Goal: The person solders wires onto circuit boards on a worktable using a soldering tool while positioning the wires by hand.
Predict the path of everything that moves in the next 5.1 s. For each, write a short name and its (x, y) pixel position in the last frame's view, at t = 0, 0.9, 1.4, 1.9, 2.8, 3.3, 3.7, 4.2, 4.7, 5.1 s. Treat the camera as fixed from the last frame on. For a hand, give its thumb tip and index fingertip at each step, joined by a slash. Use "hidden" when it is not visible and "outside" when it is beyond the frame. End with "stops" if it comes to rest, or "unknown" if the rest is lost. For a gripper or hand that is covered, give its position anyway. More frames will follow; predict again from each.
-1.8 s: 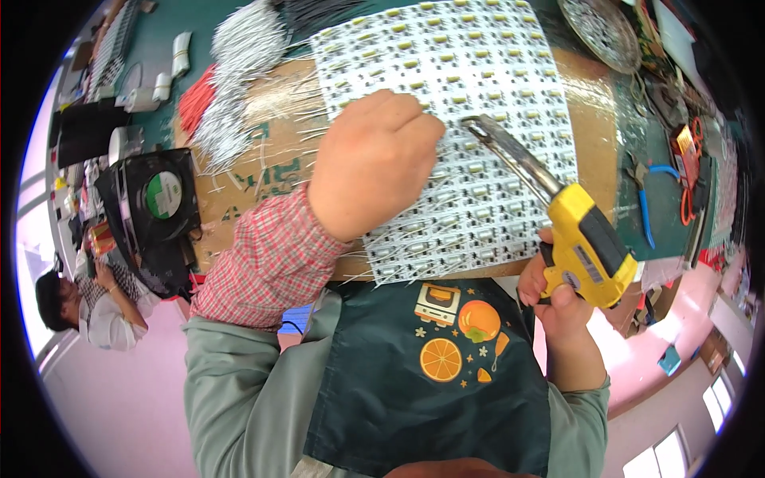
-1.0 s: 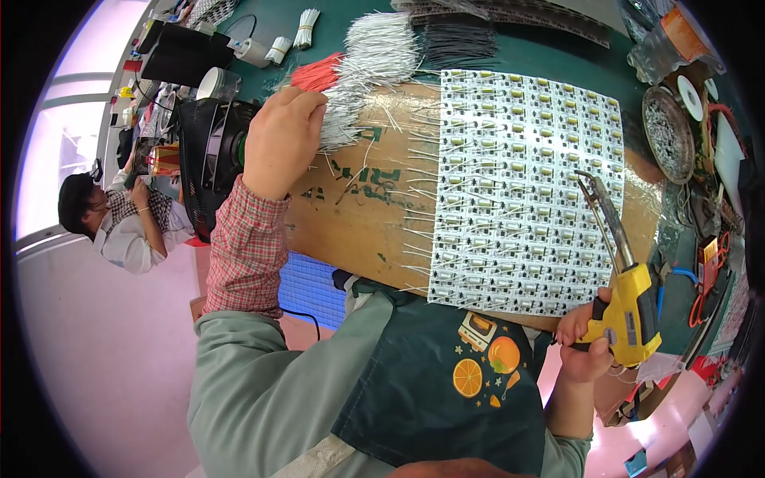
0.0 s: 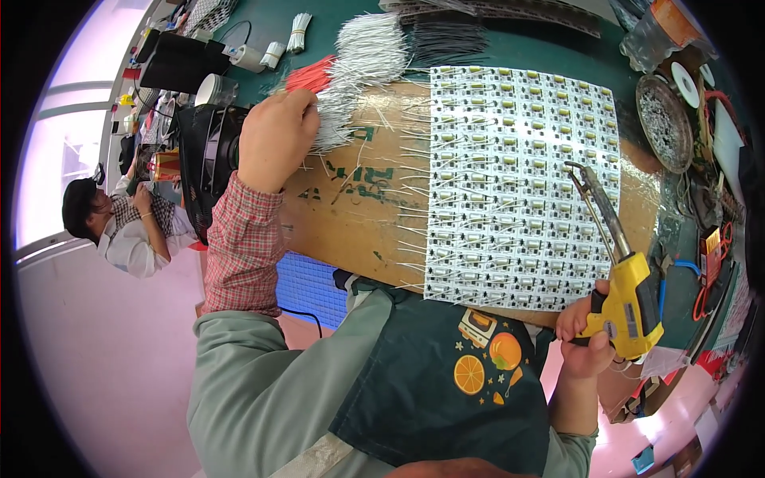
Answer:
yellow soldering gun: (626, 295) (626, 296) (626, 295) (625, 295) (598, 292) (597, 302) (595, 297) (604, 300) (603, 288) (599, 288)
left hand: (310, 109)/(307, 106) (336, 111)/(338, 108) (330, 110)/(331, 107) (340, 96)/(350, 89) (490, 189)/(508, 174) (490, 191)/(510, 175) unknown
right hand: (600, 338)/(596, 275) (596, 341)/(593, 276) (597, 341)/(593, 274) (591, 343)/(589, 276) (552, 346)/(568, 279) (548, 353)/(562, 292) (552, 343)/(559, 303) (557, 346)/(571, 289) (563, 335)/(573, 280) (560, 334)/(569, 282)

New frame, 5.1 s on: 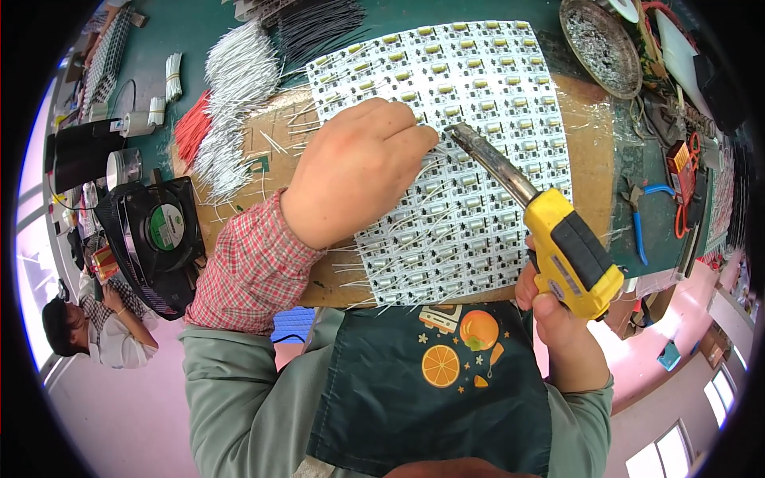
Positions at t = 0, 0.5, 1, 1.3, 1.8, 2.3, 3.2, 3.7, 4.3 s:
yellow soldering gun: (562, 240) (559, 237) (557, 235) (563, 238) (578, 231) (557, 219) (550, 221) (561, 223) (569, 213)
small bunch of white wires: (435, 146) (437, 148) (437, 148) (437, 148) (420, 120) (429, 130) (427, 134) (427, 126) (427, 116)
right hand: (528, 305)/(528, 236) (525, 301)/(525, 238) (524, 300)/(524, 248) (532, 303)/(527, 239) (545, 297)/(538, 226) (526, 285)/(523, 221) (514, 284)/(516, 259) (529, 285)/(527, 220) (537, 282)/(532, 211)

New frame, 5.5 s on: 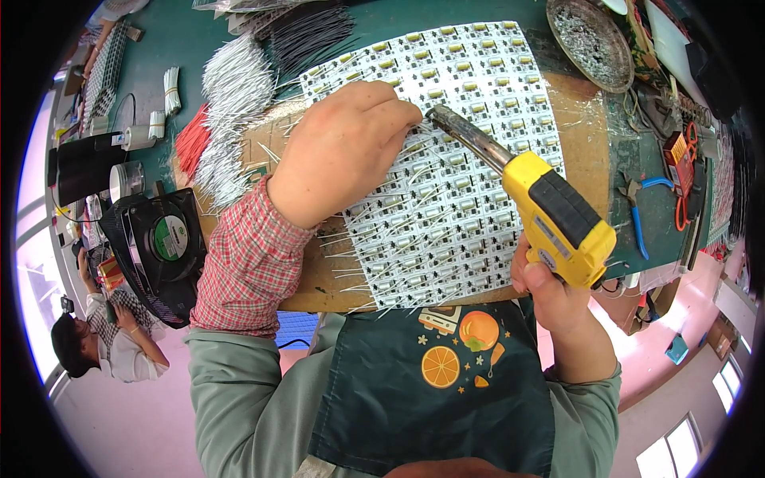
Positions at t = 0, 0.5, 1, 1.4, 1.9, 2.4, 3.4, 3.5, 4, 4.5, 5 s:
yellow soldering gun: (546, 206) (558, 208) (551, 221) (563, 202) (542, 194) (540, 192) (546, 185) stops
small bunch of white wires: hidden (421, 127) (399, 110) (420, 115) (418, 117) (417, 117) (411, 104) stops
right hand: (516, 272)/(516, 240) (526, 273)/(523, 209) (518, 290)/(516, 218) (525, 273)/(525, 200) (519, 261)/(520, 205) (519, 254)/(519, 203) (519, 252)/(522, 189) (517, 252)/(523, 189) (515, 249)/(514, 194) stops

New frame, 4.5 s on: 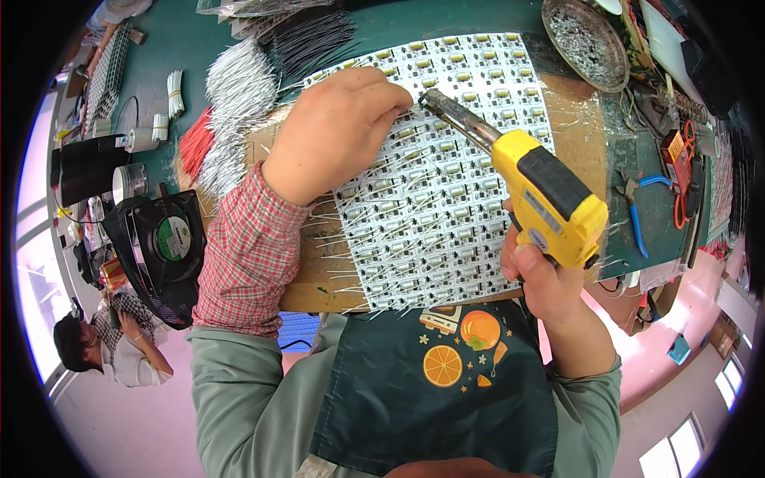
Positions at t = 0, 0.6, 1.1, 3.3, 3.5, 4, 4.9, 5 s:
yellow soldering gun: (535, 185) (538, 187) (539, 186) (632, 154) (558, 173) (540, 165) stops
right hand: (513, 249)/(511, 197) (515, 248)/(514, 202) (515, 248)/(514, 200) (617, 209)/(576, 128) (533, 234)/(527, 179) (523, 225)/(516, 188) (519, 224)/(514, 177) (520, 224)/(514, 177)

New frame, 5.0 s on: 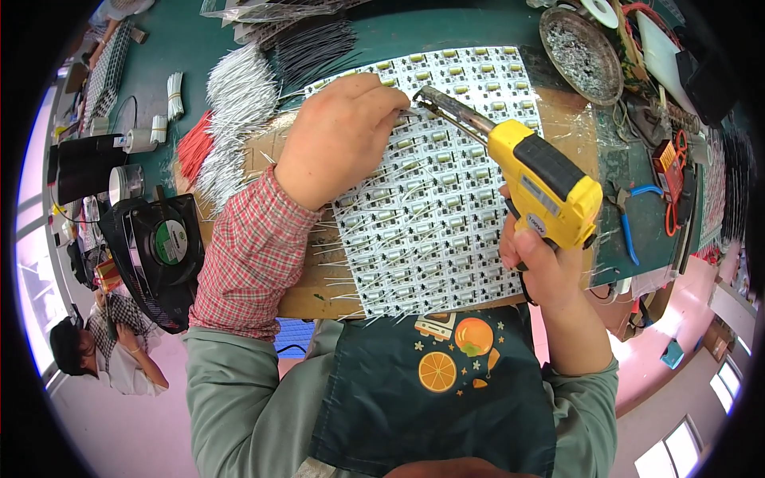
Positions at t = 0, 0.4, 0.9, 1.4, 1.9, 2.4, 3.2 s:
yellow soldering gun: (532, 173) (528, 173) (538, 173) (550, 162) (536, 160) (529, 162) (524, 162)
right hand: (512, 232)/(507, 187) (505, 237)/(504, 215) (517, 231)/(512, 181) (527, 221)/(522, 168) (519, 222)/(513, 170) (508, 225)/(507, 204) (505, 224)/(502, 196)

